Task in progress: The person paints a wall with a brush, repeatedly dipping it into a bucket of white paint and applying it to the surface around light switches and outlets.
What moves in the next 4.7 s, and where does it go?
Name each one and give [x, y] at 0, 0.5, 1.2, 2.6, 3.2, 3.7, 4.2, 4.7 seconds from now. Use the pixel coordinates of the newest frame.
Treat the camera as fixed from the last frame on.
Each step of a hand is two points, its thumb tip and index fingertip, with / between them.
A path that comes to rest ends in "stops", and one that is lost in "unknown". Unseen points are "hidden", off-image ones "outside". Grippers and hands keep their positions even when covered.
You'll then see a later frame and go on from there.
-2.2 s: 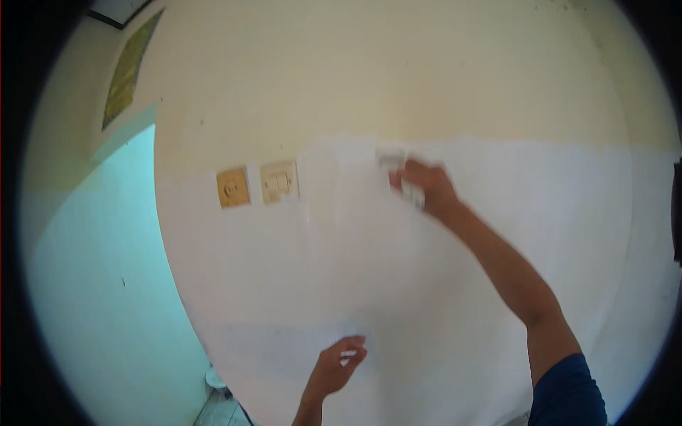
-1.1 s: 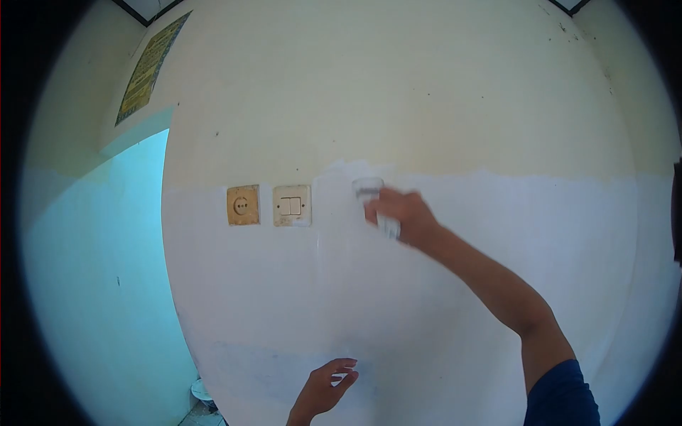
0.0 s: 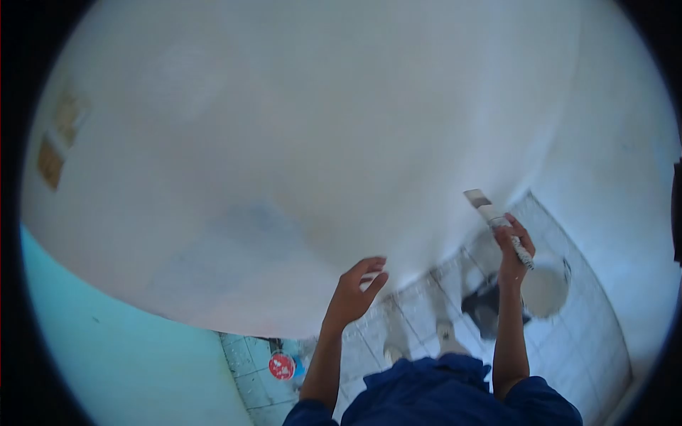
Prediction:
white-handled paintbrush: [499, 226] [555, 288] [536, 288] [516, 46] hidden [102, 47] [198, 54] [286, 117]
left hand: [386, 275]/[382, 261] [520, 289]/[518, 279] [520, 302]/[516, 288] [379, 201]/[363, 175] [146, 202]/[140, 178] [142, 165]/[136, 146] [178, 182]/[169, 164] [207, 173]/[197, 156]
right hand: [503, 230]/[504, 230] [553, 290]/[554, 287] [534, 292]/[535, 288] [523, 51]/[520, 44] unknown

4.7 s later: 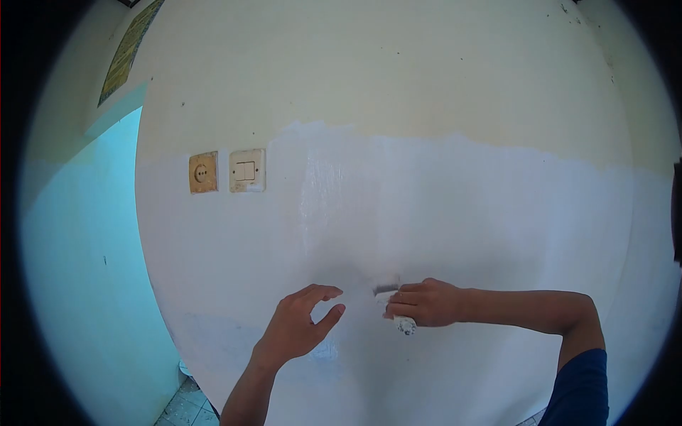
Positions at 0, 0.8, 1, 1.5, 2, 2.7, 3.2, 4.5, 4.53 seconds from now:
white-handled paintbrush: [393, 302] [313, 154] [322, 298] [306, 327] [415, 273] outside hidden hidden hidden
left hand: [342, 308]/[338, 295] [325, 314]/[322, 301] [272, 325]/[270, 316] [248, 328]/[249, 321] [326, 358]/[327, 351] outside outside outside outside
right hand: [402, 305]/[390, 305] [321, 164]/[314, 158] [330, 315]/[325, 312] [315, 343]/[310, 339] [415, 290]/[412, 283] outside unknown

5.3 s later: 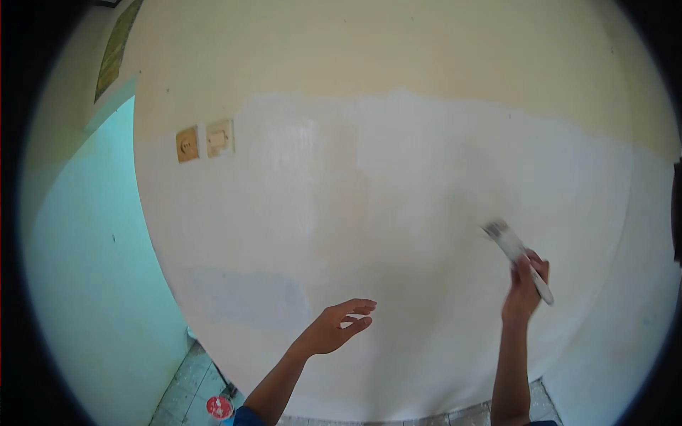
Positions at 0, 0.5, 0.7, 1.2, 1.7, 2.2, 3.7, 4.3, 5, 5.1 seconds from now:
white-handled paintbrush: [518, 258] [384, 137] [378, 136] [382, 198] [399, 219] [375, 225] [358, 239] [410, 257] [394, 187] [386, 266]
left hand: [369, 322]/[373, 306] [309, 225]/[313, 210] [317, 220]/[319, 206] [332, 232]/[331, 218] [332, 236]/[332, 221] [321, 231]/[321, 218] [319, 239]/[319, 229] [341, 233]/[342, 228] [360, 230]/[361, 222] [352, 234]/[353, 228]
right hand: [522, 259]/[529, 263] [375, 133]/[385, 131] [370, 135]/[373, 128] [378, 204]/[377, 197] [394, 218]/[398, 220] [369, 223]/[376, 227] [354, 245]/[359, 249] [405, 259]/[411, 265] [393, 197]/[396, 201] [384, 273]/[386, 275]

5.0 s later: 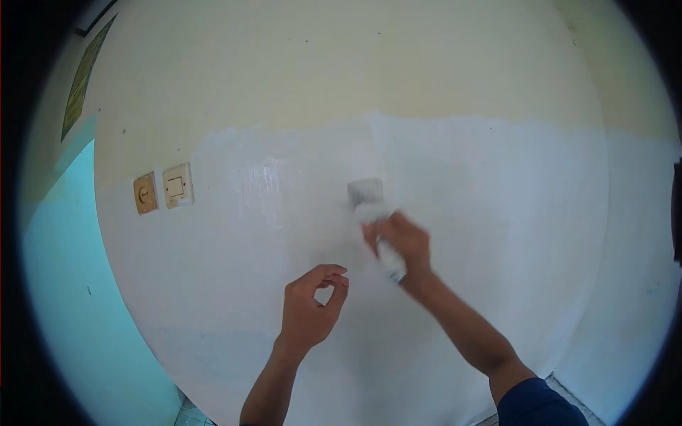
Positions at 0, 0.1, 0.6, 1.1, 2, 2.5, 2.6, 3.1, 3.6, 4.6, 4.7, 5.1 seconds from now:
white-handled paintbrush: [376, 227] [378, 313] [403, 211] [391, 171] [401, 353] outside outside outside outside outside outside [531, 371]
left hand: [344, 283]/[344, 273] [335, 288]/[336, 281] [352, 281]/[350, 271] [350, 280]/[348, 273] [288, 413]/[281, 400] outside outside outside outside outside outside outside
right hand: [376, 239]/[381, 243] [377, 321]/[379, 323] [400, 225]/[405, 226] [389, 177]/[397, 182] [399, 351]/[405, 358] outside outside outside outside outside outside [545, 372]/[539, 367]

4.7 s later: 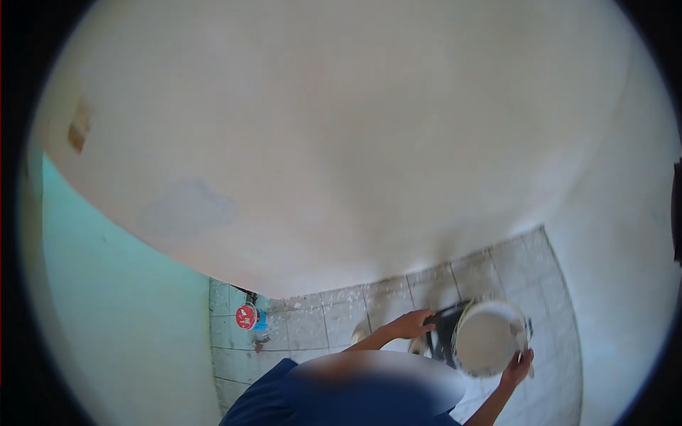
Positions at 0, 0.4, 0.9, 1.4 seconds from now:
white-handled paintbrush: [522, 345] [485, 229] [247, 171] [296, 204]
left hand: [434, 327]/[433, 315] [332, 301]/[334, 287] [215, 242]/[217, 227] [204, 232]/[209, 219]
right hand: [529, 353]/[530, 347] [504, 241]/[498, 228] [245, 170]/[254, 168] [293, 198]/[301, 200]

